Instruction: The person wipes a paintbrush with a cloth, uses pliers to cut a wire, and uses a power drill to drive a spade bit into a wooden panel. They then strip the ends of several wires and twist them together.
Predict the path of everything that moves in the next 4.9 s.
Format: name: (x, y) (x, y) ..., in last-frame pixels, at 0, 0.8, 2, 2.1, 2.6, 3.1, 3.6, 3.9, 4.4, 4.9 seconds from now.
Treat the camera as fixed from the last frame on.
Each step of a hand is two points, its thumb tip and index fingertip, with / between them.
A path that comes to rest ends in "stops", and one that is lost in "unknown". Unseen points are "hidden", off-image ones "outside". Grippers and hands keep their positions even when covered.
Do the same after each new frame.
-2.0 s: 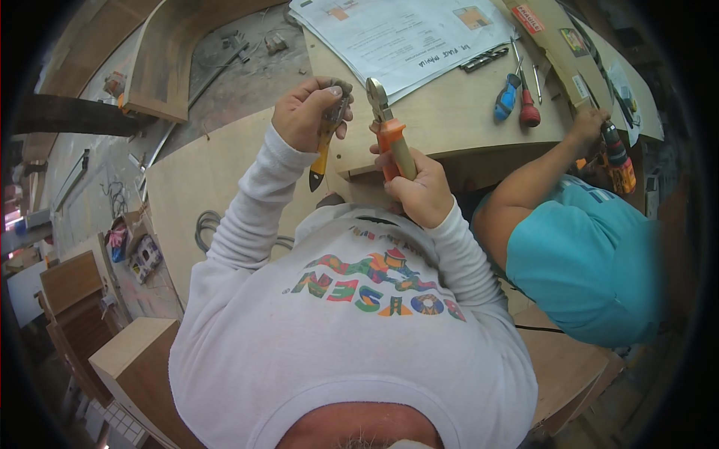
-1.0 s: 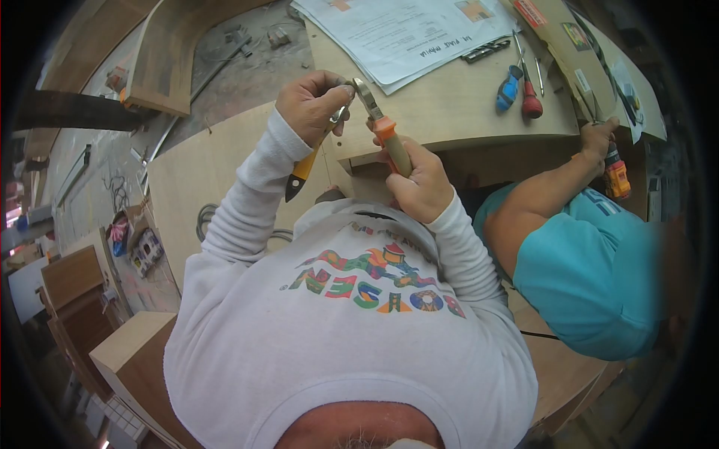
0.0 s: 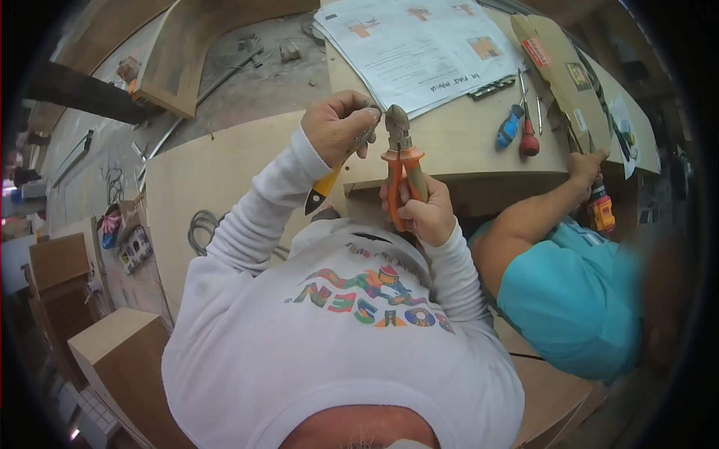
orange-handled cutting pliers: (403, 158) (420, 156) (434, 160) (435, 161) (429, 165) (442, 165) (457, 165) (454, 167) (450, 163) (449, 164)
yellow utility knife: (334, 172) (349, 164) (359, 169) (361, 169) (361, 166) (369, 151) (397, 144) (403, 152) (402, 152) (392, 158)
left hand: (373, 110)/(378, 112) (400, 114)/(400, 118) (417, 122)/(416, 124) (417, 124)/(417, 125) (418, 126)/(420, 126) (419, 120)/(421, 119) (432, 115)/(433, 105) (437, 114)/(441, 115) (438, 118)/(438, 121) (433, 119)/(433, 123)
right hand: (407, 205)/(392, 187) (429, 197)/(416, 169) (444, 194)/(446, 170) (445, 195)/(448, 171) (437, 195)/(435, 181) (445, 202)/(432, 179) (449, 199)/(444, 180) (448, 205)/(443, 185) (447, 200)/(442, 178) (450, 200)/(449, 179)

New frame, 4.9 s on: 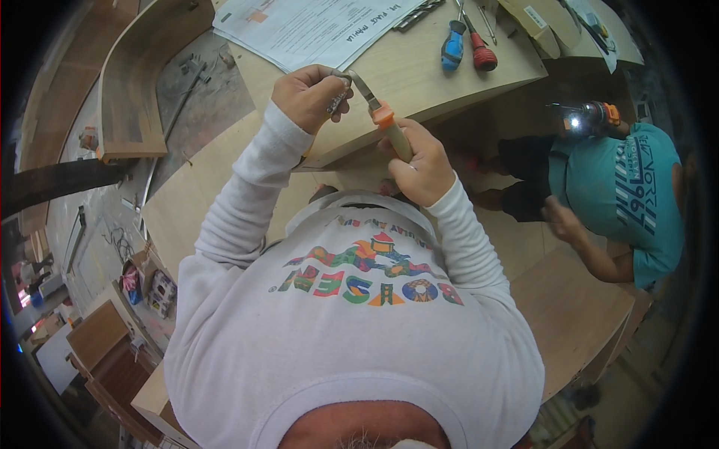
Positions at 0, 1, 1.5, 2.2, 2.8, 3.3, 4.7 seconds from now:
orange-handled cutting pliers: (383, 117) (395, 125) (419, 128) (415, 124) (449, 120) (448, 110) (460, 135)
yellow utility knife: (313, 137) (345, 105) (355, 130) (367, 127) (370, 114) (397, 117) (390, 109)
left hand: (340, 79)/(346, 81) (358, 79)/(364, 79) (392, 75)/(395, 79) (395, 75)/(400, 78) (410, 84)/(400, 55) (422, 78)/(423, 68) (397, 122)/(416, 92)
right hand: (399, 156)/(389, 134) (407, 168)/(392, 154) (422, 169)/(414, 136) (417, 171)/(410, 159) (447, 164)/(436, 141) (426, 143)/(431, 126) (489, 169)/(485, 151)

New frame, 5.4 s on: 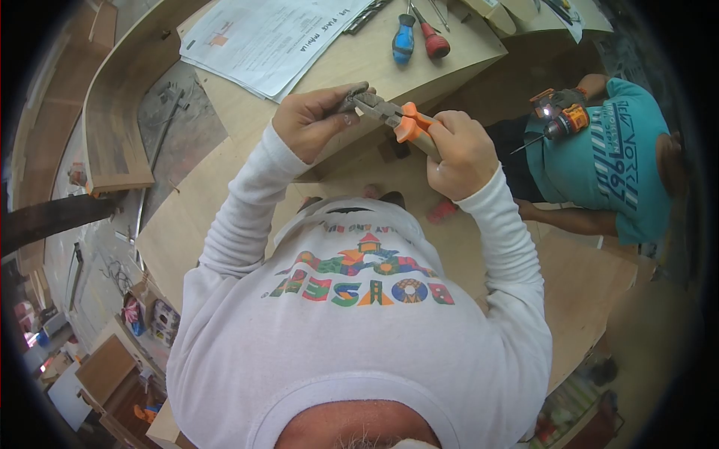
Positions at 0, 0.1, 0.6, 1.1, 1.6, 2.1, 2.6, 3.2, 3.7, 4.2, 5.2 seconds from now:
orange-handled cutting pliers: (410, 122) (407, 111) (386, 32) (378, 33) (388, 41) (308, 18) (333, 16) stops
yellow utility knife: (343, 108) (340, 94) (317, 30) (316, 24) (328, 27) (280, 83) (259, 72) (275, 9) (288, 31) stops
orange cordless drill with spade bit: (566, 121) (566, 121) (566, 121) (566, 121) (566, 121) (566, 121) (566, 121) (566, 121) (566, 121) (562, 200) (468, 299)
left hand: (350, 116)/(366, 83) (348, 101)/(362, 70) (330, 15)/outside (323, 23)/outside (335, 26)/outside (260, 35)/(273, 33) (208, 25)/(225, 24) (241, 177)/(249, 181) (403, 151)/(398, 152) (466, 244)/(459, 242) (458, 287)/(453, 284)
right hand: (440, 148)/(433, 133) (431, 143)/(423, 127) (415, 53)/(404, 36) (406, 57)/(397, 39) (415, 62)/(410, 48) (328, 38)/(323, 26) (281, 86)/(279, 82) (289, 15)/(294, 4) (507, 240)/(510, 230) (545, 212)/(546, 197) (470, 311)/(474, 285)

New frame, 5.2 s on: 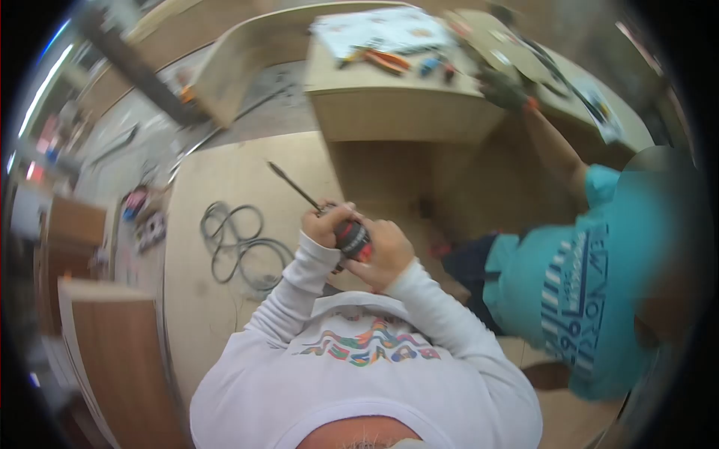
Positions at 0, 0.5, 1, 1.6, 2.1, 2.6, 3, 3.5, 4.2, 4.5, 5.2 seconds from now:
orange cordless drill with spade bit: (351, 237) (248, 388) (240, 390) (245, 352) (274, 385) (292, 396) (323, 382) (329, 387) (291, 311) (284, 346) (287, 344)
left hand: (345, 205)/(344, 206) (189, 368)/(217, 331) (207, 378)/(215, 347) (260, 399)/(262, 378) (272, 388)/(284, 384) (285, 394)/(301, 385) (310, 382)/(319, 378) (317, 394)/(325, 389) (288, 336)/(292, 319) (271, 349)/(282, 337) (273, 350)/(280, 338)
right hand: (349, 261)/(360, 219) (264, 370)/(248, 355) (241, 369)/(233, 343) (244, 372)/(243, 352) (344, 419)/(333, 393) (297, 436)/(291, 414) (323, 416)/(326, 411) (335, 413)/(341, 407) (329, 362)/(324, 335) (314, 413)/(314, 373) (354, 367)/(365, 374)

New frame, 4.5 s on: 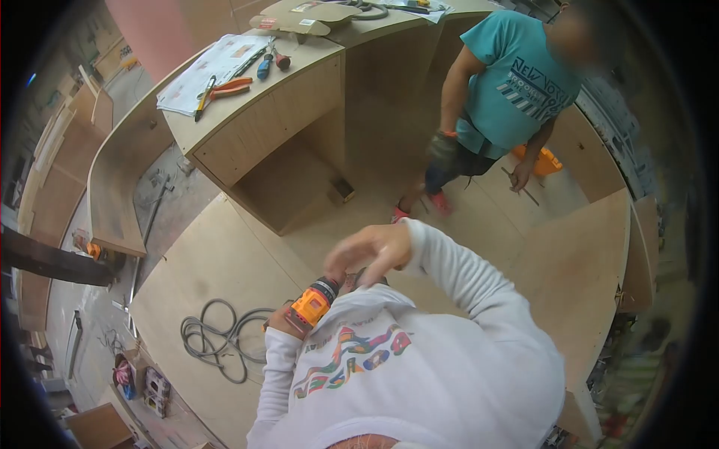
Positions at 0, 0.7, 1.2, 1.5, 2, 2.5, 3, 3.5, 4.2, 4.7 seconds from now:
orange cordless drill with spade bit: (312, 303) (316, 306) (337, 279) (348, 284) (395, 282) (487, 294) (456, 337) (419, 341) (383, 334) (377, 331)
left hand: (309, 319)/(306, 301) (312, 324)/(308, 310) (345, 306)/(342, 298) (353, 316)/(351, 305) (399, 305)/(398, 297) (473, 316)/(468, 294) (439, 335)/(426, 319) (405, 334)/(404, 324) (378, 327)/(370, 325) (370, 325)/(363, 318)
right hand: (364, 285)/(333, 255) (373, 279)/(386, 278) (332, 252)/(322, 267) (342, 258)/(335, 272) (413, 269)/(400, 276) (501, 280)/(474, 281) (461, 348)/(449, 337) (427, 353)/(419, 342) (389, 344)/(375, 329) (383, 340)/(368, 321)

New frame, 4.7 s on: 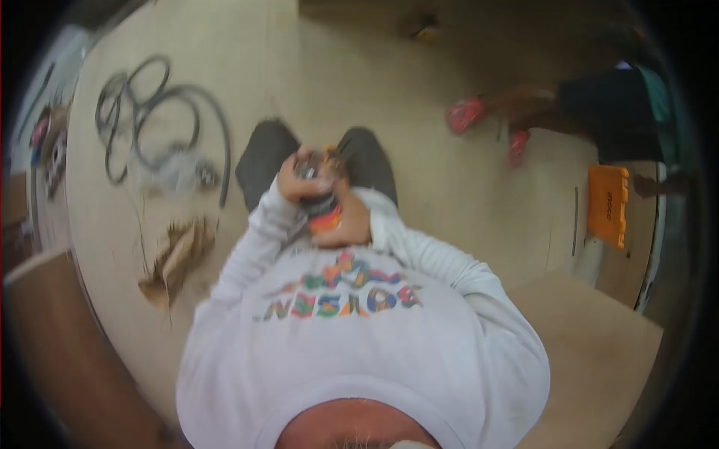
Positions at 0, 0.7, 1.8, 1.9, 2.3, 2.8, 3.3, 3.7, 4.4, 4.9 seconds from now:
orange cordless drill with spade bit: (322, 209) (327, 221) (311, 246) (314, 245) (303, 231) (309, 217) (328, 207) (346, 179) (336, 161) (343, 159)
left hand: (317, 183)/(315, 161) (331, 200)/(333, 184) (322, 253)/(314, 229) (321, 249)/(311, 236) (311, 214)/(300, 210) (327, 229)/(314, 188) (318, 234)/(337, 187) (322, 209)/(357, 166) (343, 165)/(343, 150) (357, 183)/(354, 165)
right hand: (318, 238)/(320, 175) (340, 233)/(331, 177) (323, 268)/(300, 226) (332, 266)/(305, 232) (309, 262)/(285, 215) (325, 224)/(320, 173) (312, 193)/(313, 181) (347, 138)/(350, 131) (353, 117)/(341, 114) (493, 87)/(445, 65)

